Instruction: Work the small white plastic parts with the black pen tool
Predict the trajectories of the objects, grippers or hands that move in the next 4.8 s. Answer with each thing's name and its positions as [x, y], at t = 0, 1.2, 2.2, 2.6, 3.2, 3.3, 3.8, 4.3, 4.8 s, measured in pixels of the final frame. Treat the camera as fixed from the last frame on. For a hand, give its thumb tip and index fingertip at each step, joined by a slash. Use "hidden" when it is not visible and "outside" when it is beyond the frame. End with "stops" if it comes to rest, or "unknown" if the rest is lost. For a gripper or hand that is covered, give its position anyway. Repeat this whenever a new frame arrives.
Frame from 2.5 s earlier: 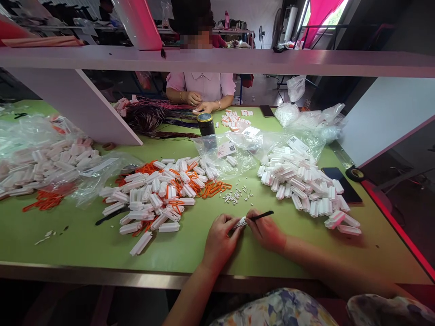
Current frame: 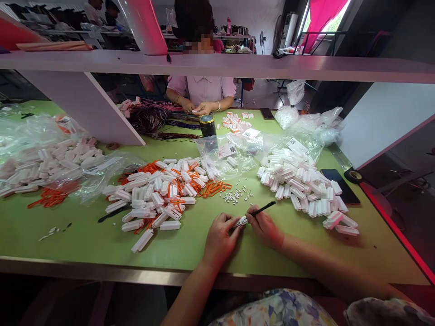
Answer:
black pen tool: [262, 208] [257, 211] [262, 205] [249, 209] [260, 206] [259, 206] [261, 205] [258, 207] [259, 209]

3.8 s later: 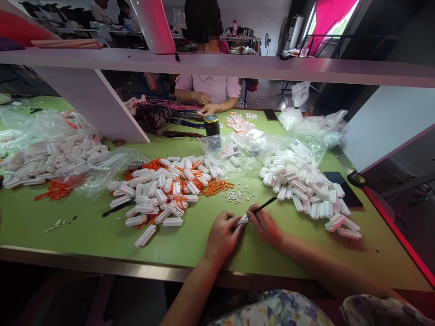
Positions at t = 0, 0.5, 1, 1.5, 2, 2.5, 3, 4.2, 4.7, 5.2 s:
black pen tool: [264, 205] [260, 207] [261, 209] [256, 213] [261, 206] [255, 210] [260, 209] [256, 209] [258, 210] [266, 210]

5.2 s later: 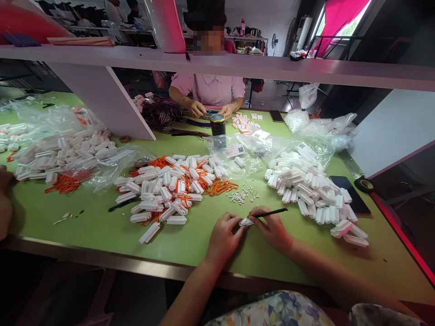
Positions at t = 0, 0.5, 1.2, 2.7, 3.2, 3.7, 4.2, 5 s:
black pen tool: [271, 213] [266, 215] [268, 208] [254, 231] [264, 205] [261, 210] [265, 207] [258, 216]
right hand: [252, 218]/[251, 220] [250, 218]/[250, 222] [250, 216]/[250, 219] [245, 224]/[243, 227] [247, 216]/[248, 219] [247, 219]/[247, 222] [248, 217]/[249, 220] [246, 221]/[245, 225]

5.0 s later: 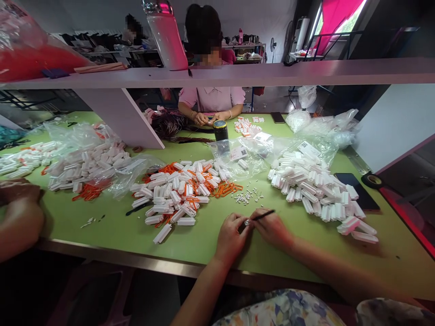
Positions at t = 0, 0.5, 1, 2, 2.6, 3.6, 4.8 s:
black pen tool: [262, 215] [267, 208] [269, 205] [273, 203] [257, 216] [292, 179] [270, 201]
small white plastic part: [247, 223] [250, 223] [251, 222] [253, 221] [254, 211] hidden hidden
small white plastic part: hidden hidden hidden hidden hidden [202, 197] [243, 224]
left hand: [250, 225]/[251, 222] [250, 225]/[251, 223] [250, 225]/[251, 222] [250, 224]/[250, 221] [248, 224]/[247, 215] [210, 196]/[209, 197] [244, 226]/[246, 223]
right hand: [251, 220]/[251, 224] [252, 217]/[252, 220] [252, 216]/[253, 219] [257, 211]/[254, 214] [262, 212]/[263, 213] [291, 185]/[295, 179] [263, 205]/[257, 216]

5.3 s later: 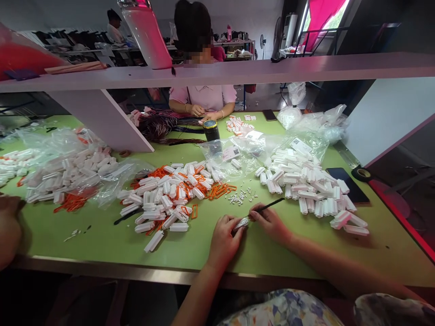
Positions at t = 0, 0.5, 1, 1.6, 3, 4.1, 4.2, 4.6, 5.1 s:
black pen tool: [269, 205] [267, 206] [254, 214] [260, 204] [253, 217] [261, 205] [261, 205] [255, 213] [259, 204]
right hand: [251, 213]/[251, 216] [250, 216]/[250, 219] [245, 219]/[244, 224] [248, 215]/[248, 218] [245, 223]/[244, 225] [248, 217]/[250, 220] [248, 218]/[249, 221] [246, 221]/[246, 224] [247, 216]/[249, 220]

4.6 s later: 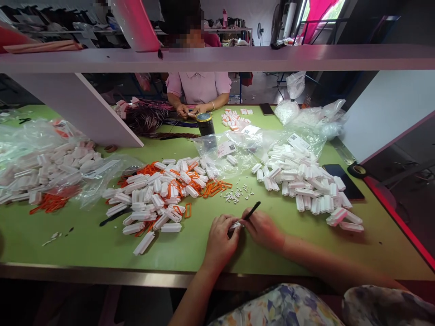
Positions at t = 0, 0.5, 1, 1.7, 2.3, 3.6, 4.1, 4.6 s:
black pen tool: [251, 211] [256, 202] [249, 217] [257, 203] [257, 201] [258, 201] [247, 219] [257, 203]

